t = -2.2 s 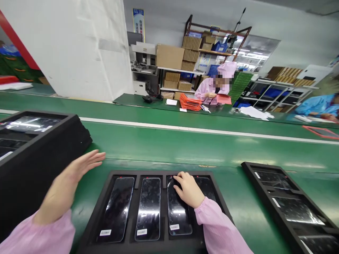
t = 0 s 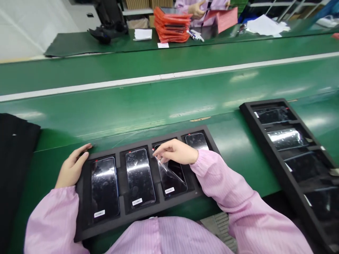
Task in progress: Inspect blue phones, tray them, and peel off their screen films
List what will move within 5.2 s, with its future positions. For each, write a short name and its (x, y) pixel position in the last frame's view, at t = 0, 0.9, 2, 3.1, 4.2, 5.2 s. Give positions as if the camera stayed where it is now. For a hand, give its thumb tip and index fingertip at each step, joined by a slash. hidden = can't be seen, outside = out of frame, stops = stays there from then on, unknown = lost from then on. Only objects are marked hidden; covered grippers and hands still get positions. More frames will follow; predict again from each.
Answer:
black foam tray: (154, 178) (154, 178) (154, 178) (127, 180) (123, 179) (123, 179)
clear screen film: (169, 173) (170, 171) (171, 171) (139, 173) stops
clear screen film: (201, 155) (201, 155) (201, 155) (201, 155) (177, 164) (169, 170)
left hand: (89, 152)/(92, 144) (96, 157)/(94, 145) (96, 156)/(94, 145) (63, 163)/(62, 152) stops
right hand: (162, 155)/(153, 156) (173, 155)/(164, 155) (183, 153)/(168, 160) (180, 141)/(177, 138) (178, 143)/(185, 149) (170, 166)/(160, 158)

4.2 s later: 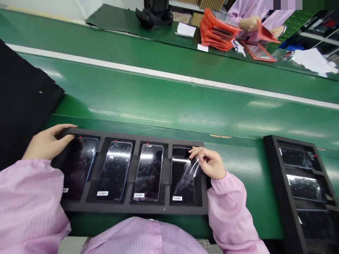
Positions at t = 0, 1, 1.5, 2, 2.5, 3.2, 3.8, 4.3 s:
blue phone: (183, 175) (183, 175) (183, 175) (184, 176) (188, 201) (191, 202) (180, 170) (185, 179)
clear screen film: (187, 176) (181, 181) (183, 173) (185, 172) (191, 194) (192, 193) hidden hidden
left hand: (74, 134)/(76, 127) (75, 134)/(77, 126) (77, 133)/(71, 122) (169, 201)/(171, 169) (170, 250)/(182, 228) (177, 253)/(183, 226) (158, 180)/(154, 156) (140, 180)/(147, 161)
right hand: (196, 157)/(201, 165) (186, 180)/(179, 168) (183, 165)/(188, 151) (180, 162)/(204, 140) (209, 178)/(210, 177) (206, 173)/(221, 157) (183, 163)/(186, 141) (185, 167)/(196, 149)

